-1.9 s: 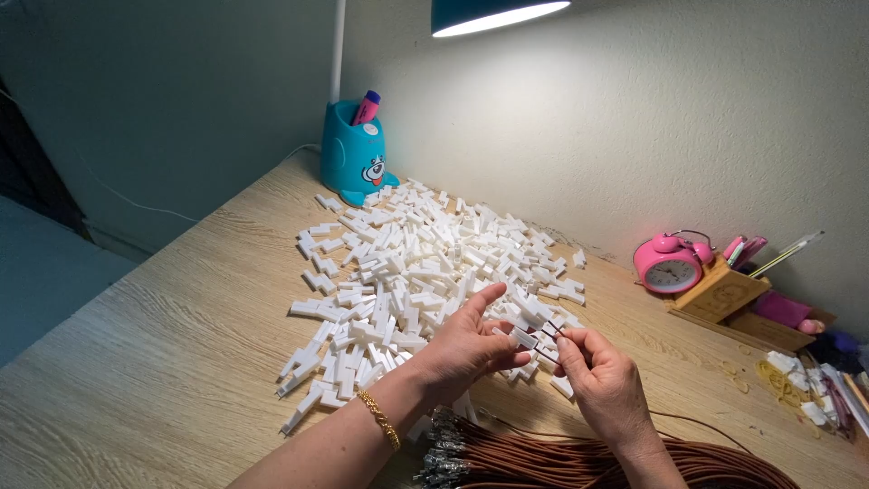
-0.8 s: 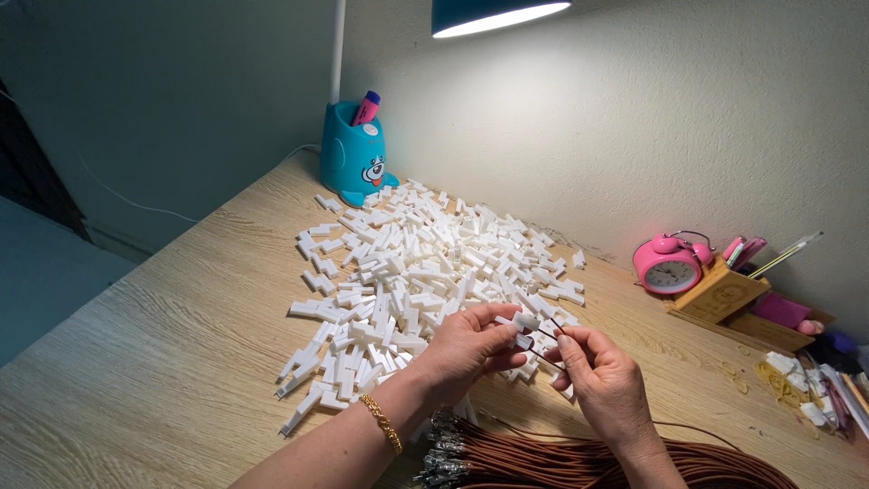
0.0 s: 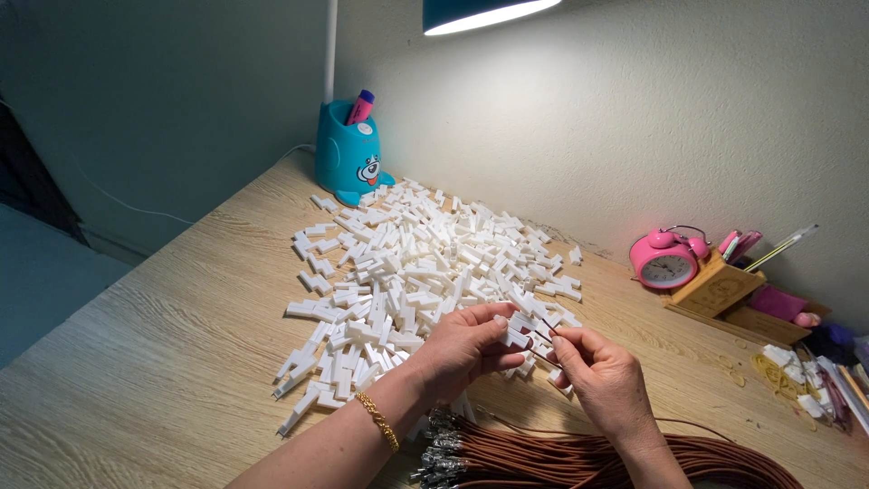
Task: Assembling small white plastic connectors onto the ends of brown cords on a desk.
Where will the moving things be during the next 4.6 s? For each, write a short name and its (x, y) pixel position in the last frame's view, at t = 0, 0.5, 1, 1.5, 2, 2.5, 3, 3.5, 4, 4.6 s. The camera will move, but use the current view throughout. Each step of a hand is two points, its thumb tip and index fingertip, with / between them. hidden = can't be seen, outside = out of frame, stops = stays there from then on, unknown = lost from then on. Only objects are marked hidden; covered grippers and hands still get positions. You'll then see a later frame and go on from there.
brown cord with white connector: (551, 329) (552, 328) (555, 330) (584, 324) (685, 291) (703, 290) (868, 289) outside outside (759, 110)
pair of brown cords with white connectors: (546, 360) (545, 361) (547, 359) (566, 357) (657, 374) (702, 400) stops
left hand: (508, 323)/(517, 311) (507, 324)/(517, 311) (510, 325)/(517, 307) (531, 328)/(529, 300) (580, 276)/(585, 258) (627, 273)/(649, 230) (676, 192)/(685, 190) (619, 145)/(640, 139) (555, 177)/(567, 177) (606, 319)/(621, 318)
right hand: (556, 341)/(549, 340) (555, 341)/(548, 339) (558, 341)/(549, 342) (585, 334)/(573, 329) (681, 298)/(667, 292) (689, 287)/(681, 281) outside/(868, 312) outside outside (779, 307)/(740, 286)

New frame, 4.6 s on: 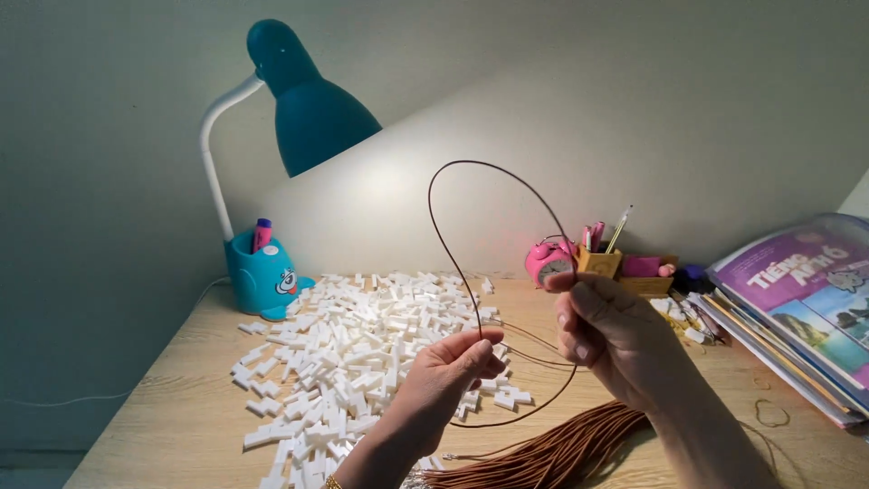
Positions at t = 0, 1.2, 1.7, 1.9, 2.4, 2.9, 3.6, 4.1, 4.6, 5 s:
brown cord with white connector: (516, 177) (608, 149) (548, 165) (512, 165) (469, 166) (586, 138) (589, 140) (532, 183) (546, 181) (529, 260)
left hand: (488, 343)/(503, 336) (509, 421)/(521, 409) (500, 433)/(492, 383) (454, 382)/(442, 324) (450, 246)/(477, 235) (469, 302)/(497, 298) (482, 265)/(507, 275) (476, 235)/(492, 248) (480, 222)/(510, 237) (497, 195)/(525, 221)
right hand: (576, 295)/(551, 290) (607, 223)/(587, 223) (535, 273)/(523, 272) (537, 266)/(517, 262) (497, 284)/(475, 287) (629, 177)/(605, 178) (639, 203)/(614, 184) (609, 266)/(669, 200) (602, 236)/(581, 203) (533, 264)/(512, 266)

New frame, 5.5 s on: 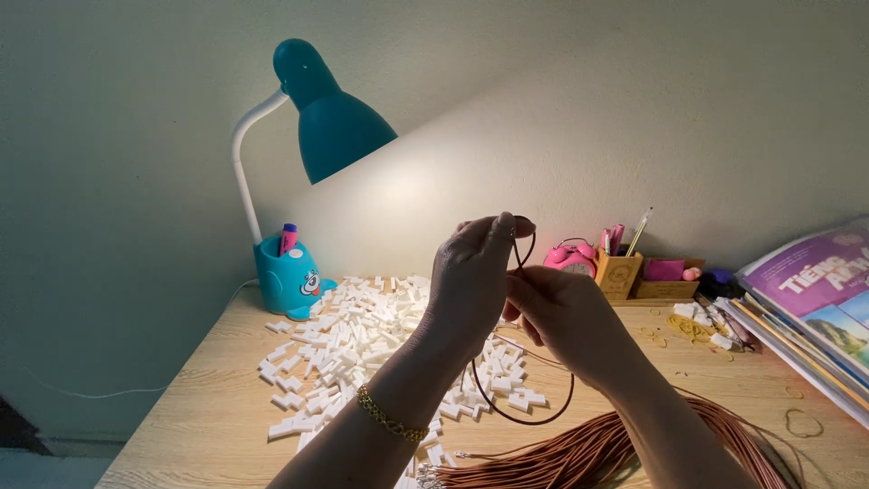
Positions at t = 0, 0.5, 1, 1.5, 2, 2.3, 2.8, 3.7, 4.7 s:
brown cord with white connector: (521, 265) (505, 273) (534, 266) (529, 257) (532, 257) (544, 265) (553, 266) (518, 269) (529, 306)
left hand: (505, 214)/(526, 222) (517, 217)/(537, 225) (512, 286)/(527, 299) (517, 298)/(530, 298) (517, 302)/(534, 314) (518, 302)/(528, 304) (519, 283)/(550, 281) (514, 289)/(529, 302) (504, 304)/(523, 306)
right hand: (500, 281)/(502, 310) (478, 299)/(486, 319) (538, 248)/(531, 265) (511, 254)/(493, 266) (532, 247)/(509, 262) (555, 249)/(523, 265) (560, 252)/(533, 274) (581, 263)/(582, 255) (553, 312)/(551, 302)

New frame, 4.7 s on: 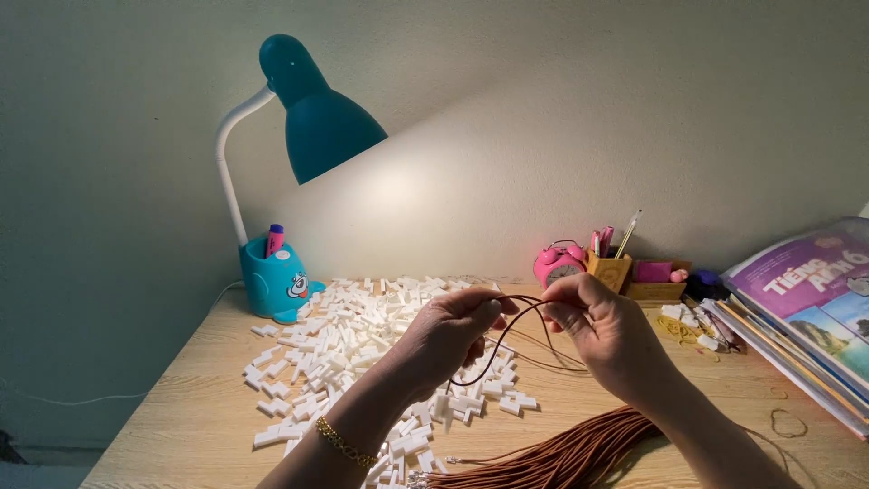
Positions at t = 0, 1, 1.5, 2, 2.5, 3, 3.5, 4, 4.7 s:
brown cord with white connector: (523, 308) (499, 315) (504, 321) (527, 369) (485, 314) (511, 355) (474, 303) (480, 317) (478, 313)
left hand: (497, 307)/(516, 309) (504, 302)/(526, 294) (497, 349)/(481, 360) (505, 383)/(503, 403) (470, 320)/(460, 345) (497, 356)/(481, 364) (461, 310)/(466, 316) (472, 322)/(478, 306) (474, 324)/(474, 311)
right hand: (546, 315)/(545, 305) (508, 300)/(490, 303) (524, 296)/(520, 305) (523, 307)/(520, 309) (503, 358)/(517, 367) (497, 328)/(485, 331) (504, 340)/(487, 320) (485, 348)/(482, 338) (484, 325)/(486, 331)

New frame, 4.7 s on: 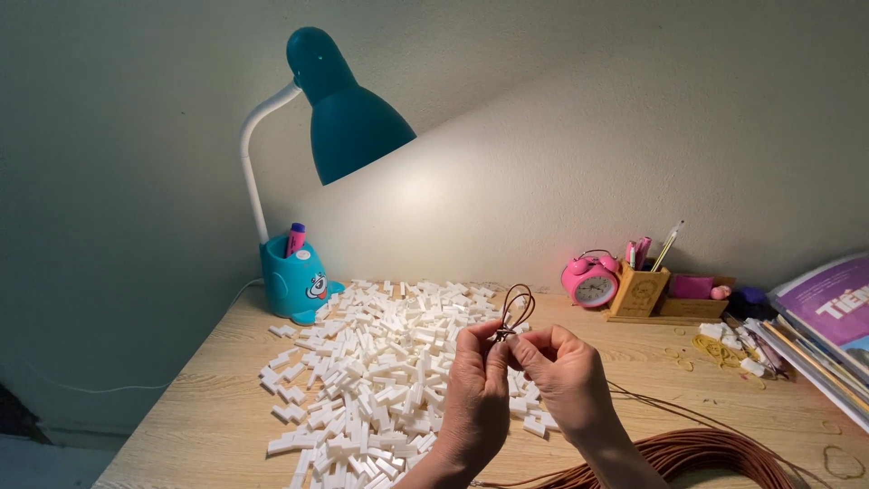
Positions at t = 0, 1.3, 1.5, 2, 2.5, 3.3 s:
brown cord with white connector: (506, 330) (535, 361) (534, 370) (536, 367) (555, 382) (556, 383)
left hand: (503, 343)/(502, 328) (531, 378)/(525, 363) (536, 376)/(521, 372) (537, 374)/(526, 377) (549, 384)/(543, 380) (482, 361)/(487, 346)
right hand: (512, 343)/(514, 349) (540, 359)/(523, 367) (544, 362)/(544, 372) (554, 358)/(552, 365) (564, 373)/(566, 335) (569, 391)/(560, 373)

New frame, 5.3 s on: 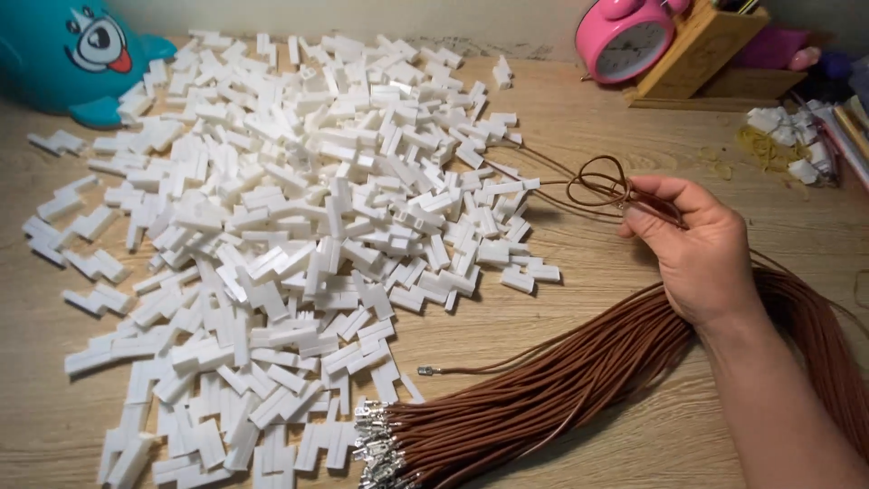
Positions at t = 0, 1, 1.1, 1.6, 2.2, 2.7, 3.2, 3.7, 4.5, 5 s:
brown cord with white connector: (614, 193) (577, 222) (569, 230) (543, 254) (512, 249) (508, 249) (516, 253) (537, 252) (536, 279) (521, 286)
left hand: (518, 472)/outside (456, 275)/(481, 248) (445, 276)/(467, 254) (435, 289)/(417, 247) (429, 286)/(420, 264) (442, 293)/(422, 267) (432, 254)/(426, 254) (448, 259)/(452, 240) (440, 268)/(452, 253) (459, 269)/(469, 261)
right hand: (625, 213)/(629, 185) (591, 243)/(592, 214) (587, 247)/(586, 221) (576, 263)/(553, 251) (508, 264)/(503, 233) (493, 259)/(499, 251) (487, 293)/(494, 232) (528, 246)/(516, 266) (527, 258)/(524, 238) (498, 270)/(509, 272)

